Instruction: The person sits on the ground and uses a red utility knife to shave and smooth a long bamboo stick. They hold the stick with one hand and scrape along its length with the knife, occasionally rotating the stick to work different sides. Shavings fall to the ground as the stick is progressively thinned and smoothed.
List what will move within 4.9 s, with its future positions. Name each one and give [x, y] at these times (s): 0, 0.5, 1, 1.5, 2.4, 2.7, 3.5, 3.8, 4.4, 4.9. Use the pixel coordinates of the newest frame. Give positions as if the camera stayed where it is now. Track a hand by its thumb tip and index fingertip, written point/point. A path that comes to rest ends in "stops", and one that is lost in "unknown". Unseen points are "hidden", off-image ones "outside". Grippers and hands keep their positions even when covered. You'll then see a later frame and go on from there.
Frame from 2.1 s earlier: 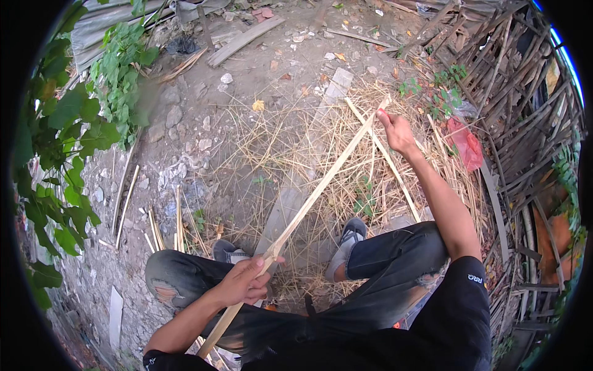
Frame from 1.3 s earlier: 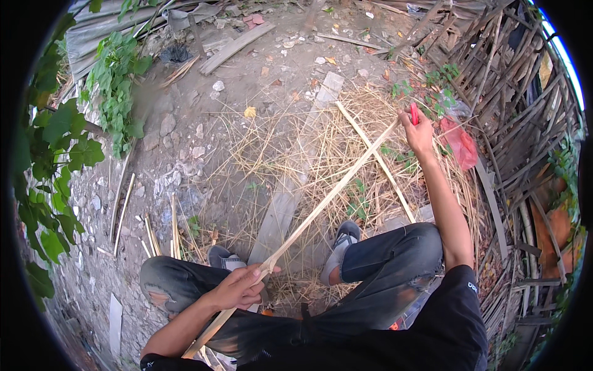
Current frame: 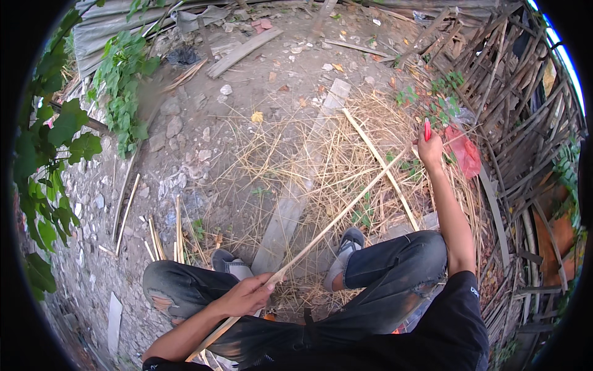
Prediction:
long bamboo stick: [309, 246] [296, 225] [272, 214] [280, 222] [304, 235] [306, 237] [316, 246] [284, 229] [265, 230] [276, 213]
red utility knife: [427, 130] [377, 123] [291, 224] [310, 168] [405, 117] [405, 121] [437, 119] [415, 132] [362, 159] [290, 233]
left hand: [272, 285]/[284, 281] [265, 263]/[279, 259] [255, 245]/[272, 249] [262, 259]/[274, 267] [268, 287]/[276, 289] [269, 289]/[276, 290] [283, 299]/[283, 289] [267, 279]/[272, 277] [259, 262]/[267, 263] [270, 249]/[283, 257]
right hand: [417, 130]/[418, 133] [372, 126]/[377, 139] [287, 233]/[305, 235] [311, 169]/[324, 184] [390, 119]/[396, 114] [394, 121]/[398, 114] [429, 119]/[431, 118] [403, 135]/[413, 134] [357, 164]/[358, 156] [289, 242]/[300, 235]

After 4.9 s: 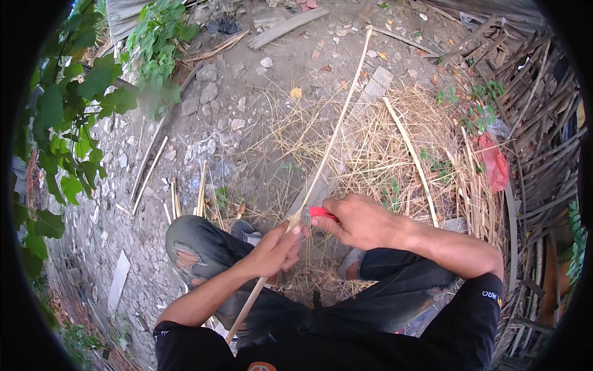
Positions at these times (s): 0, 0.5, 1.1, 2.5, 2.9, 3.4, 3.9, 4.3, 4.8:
long bamboo stick: [309, 191] [301, 188] [314, 196] [334, 233] [339, 234] [333, 230] [301, 181] [307, 182] [322, 199]
red utility knife: [322, 213] [320, 177] [339, 188] [442, 127] [450, 129] [455, 132] [349, 167] [315, 201] [370, 143]
left hand: [297, 227]/[308, 237] [296, 217]/[306, 226] [293, 238]/[304, 248] [293, 273]/[299, 277] [295, 277]/[300, 278] [294, 271]/[297, 272] [284, 217]/[298, 224] [291, 217]/[299, 225] [297, 239]/[299, 220]
right hand: [320, 222]/[330, 217] [319, 179]/[335, 179] [336, 196]/[349, 195] [428, 125]/[436, 125] [444, 131]/[443, 131] [444, 126]/[444, 137] [345, 174]/[361, 187] [314, 205]/[332, 207] [365, 145]/[375, 163]

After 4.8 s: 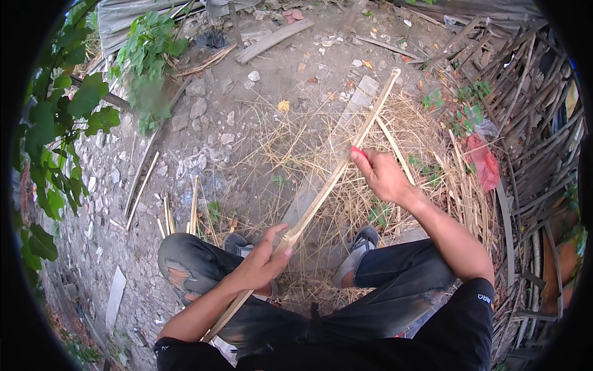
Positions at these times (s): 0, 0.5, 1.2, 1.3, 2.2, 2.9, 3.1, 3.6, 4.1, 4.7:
long bamboo stick: [312, 210] [298, 197] [331, 241] [321, 232] [313, 217] [336, 251] [318, 234] [306, 201] [294, 198] [325, 235]
red utility knife: [358, 152] [309, 201] [480, 141] [463, 149] [373, 156] [458, 136] [455, 138] [336, 178] [312, 194] [468, 142]
left hand: [290, 249]/[291, 231] [286, 238]/[288, 220] [279, 289]/[286, 271] [277, 281]/[283, 266] [269, 273]/[275, 257] [273, 300]/[283, 283] [272, 283]/[279, 267] [285, 248]/[282, 223] [282, 243]/[281, 220] [273, 292]/[278, 271]
right hand: [353, 154]/[364, 171] [308, 207]/[323, 208] [469, 129]/[463, 147] [459, 144]/[458, 157] [373, 159]/[380, 167] [453, 133]/[458, 140] [452, 133]/[452, 145] [334, 185]/[345, 190] [310, 202]/[322, 199] [461, 129]/[459, 144]

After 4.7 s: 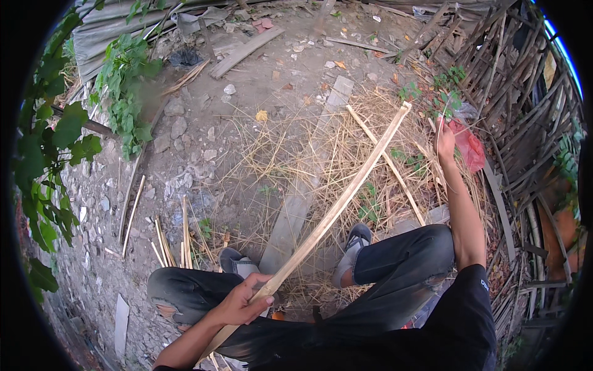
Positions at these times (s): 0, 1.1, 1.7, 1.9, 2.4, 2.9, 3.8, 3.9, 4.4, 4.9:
long bamboo stick: [313, 238] [278, 210] [278, 203] [273, 212] [297, 233] [288, 217] [295, 237] [294, 238] stops
red utility knife: [443, 126] [309, 203] [282, 213] [299, 164] [391, 116] [299, 207] [387, 119] [385, 121] [403, 116] [412, 114]
left hand: [271, 301]/[273, 280] [271, 248]/[277, 234] [268, 241]/[278, 231] [268, 245]/[279, 235] [269, 279]/[281, 269] [266, 263]/[280, 254] [263, 287]/[275, 280] [264, 287]/[275, 280] stops
right hand: [434, 115]/[435, 130] [306, 211]/[318, 210] [281, 223]/[295, 213] [295, 170]/[309, 174] [389, 116]/[396, 136] [298, 214]/[316, 215] [382, 117]/[387, 128] [381, 121]/[389, 126] [391, 118]/[402, 117] [403, 117]/[407, 118]

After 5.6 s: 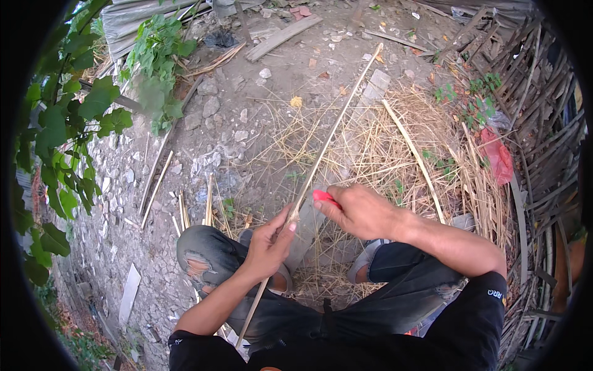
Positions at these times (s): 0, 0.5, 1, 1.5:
long bamboo stick: [303, 194] [304, 192] [321, 210] [297, 191]
red utility knife: [322, 197] [313, 196] [441, 118] [329, 191]
left hand: [294, 227]/[293, 207] [290, 230]/[294, 209] [283, 257]/[292, 238] [291, 226]/[286, 203]
right hand: [319, 206]/[336, 207] [309, 205]/[323, 200] [437, 110]/[437, 128] [323, 199]/[337, 200]

